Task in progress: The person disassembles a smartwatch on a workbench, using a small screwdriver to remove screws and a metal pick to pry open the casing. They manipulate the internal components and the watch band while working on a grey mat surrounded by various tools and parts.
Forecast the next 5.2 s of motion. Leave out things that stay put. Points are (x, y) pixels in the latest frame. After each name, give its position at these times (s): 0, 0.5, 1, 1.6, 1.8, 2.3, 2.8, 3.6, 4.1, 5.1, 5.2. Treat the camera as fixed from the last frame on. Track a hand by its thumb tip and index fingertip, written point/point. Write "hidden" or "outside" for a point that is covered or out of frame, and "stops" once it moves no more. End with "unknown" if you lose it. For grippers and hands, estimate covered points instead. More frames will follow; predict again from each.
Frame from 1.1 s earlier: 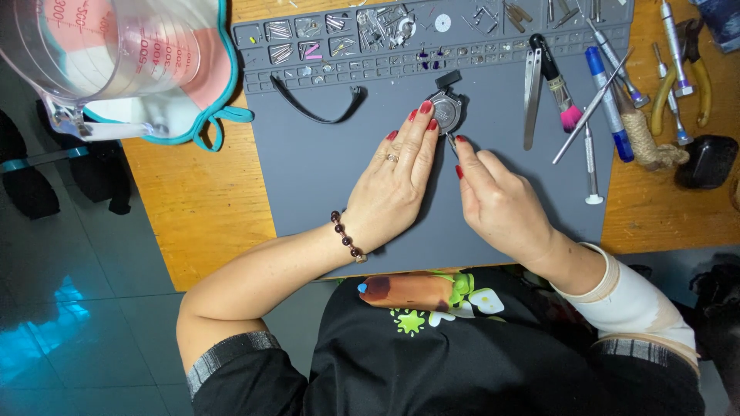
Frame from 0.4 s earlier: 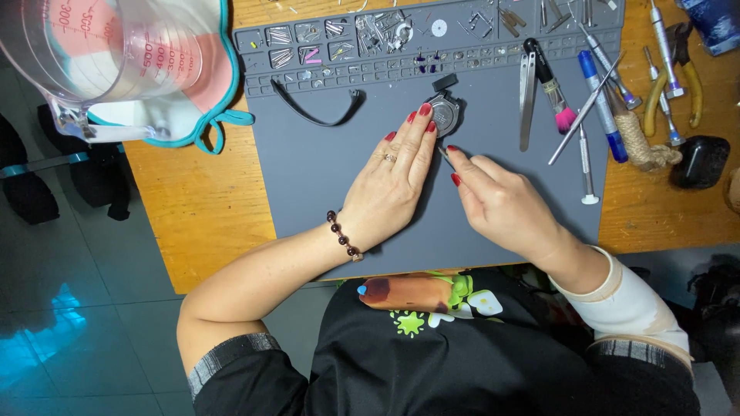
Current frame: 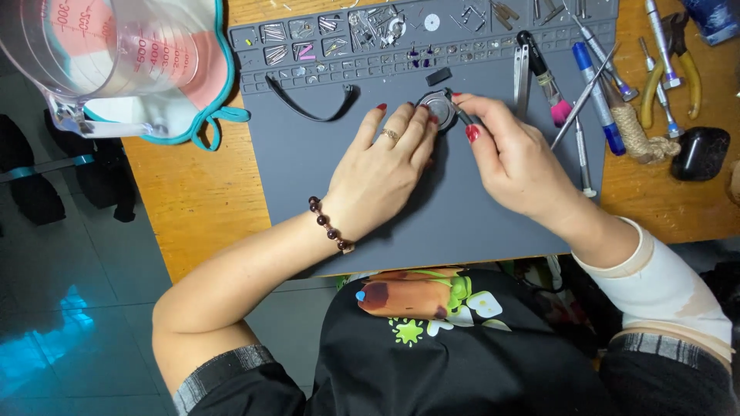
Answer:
black-handled metal pick: (465, 118) (475, 108) (451, 85) (450, 88) (451, 88) (449, 87) (447, 89) (454, 91) (461, 113) (469, 153) (474, 158)
left hand: (427, 156)/(438, 118) (414, 158)/(434, 121) (419, 168)/(426, 123) (423, 119)/(420, 121) (426, 111)/(434, 104) (429, 123)/(434, 72) (433, 127)/(427, 72) (435, 131)/(430, 80) (430, 124)/(435, 89) (445, 133)/(425, 87) (446, 133)/(419, 84)
right hand: (476, 123)/(463, 100) (484, 115)/(465, 99) (482, 83)/(457, 83) (482, 91)/(464, 90) (480, 92)/(461, 89) (483, 87)/(460, 86) (481, 86)/(461, 86) (484, 92)/(455, 91) (488, 120)/(464, 107) (487, 158)/(479, 145) (495, 158)/(489, 147)

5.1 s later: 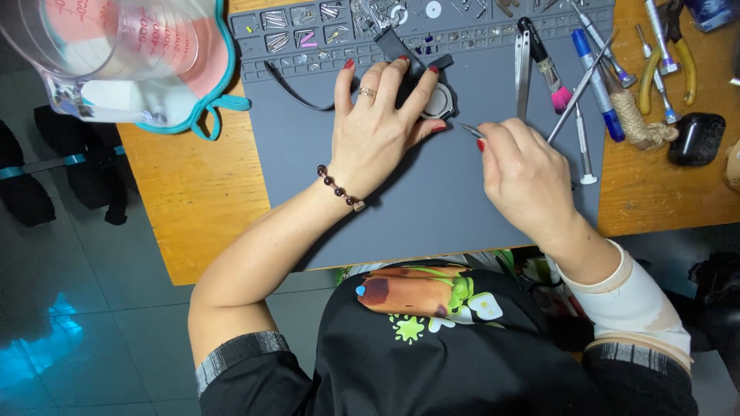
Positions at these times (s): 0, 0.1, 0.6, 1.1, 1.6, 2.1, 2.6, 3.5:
black smartwatch with strap: (435, 99) (435, 98) (439, 82) (444, 119) (417, 106) (419, 108) (424, 111) (416, 101)
black-handled metal pick: (475, 133) (481, 138) (509, 140) (555, 144) stops
round watch back cover: (436, 102) (433, 99) (441, 79) (450, 117) (423, 106) (428, 109) (429, 111) outside
left hand: (449, 118)/(428, 71) (449, 118)/(422, 69) (429, 106)/(415, 88) (438, 152)/(446, 109) (421, 133)/(430, 100) (399, 111)/(427, 102) (406, 112)/(425, 95) (415, 123)/(425, 94)
right hand: (489, 143)/(481, 130) (497, 143)/(491, 132) (454, 88)/(462, 68) (455, 111)/(454, 76) (425, 108)/(427, 81) (437, 104)/(432, 89) (439, 106)/(440, 101) outside

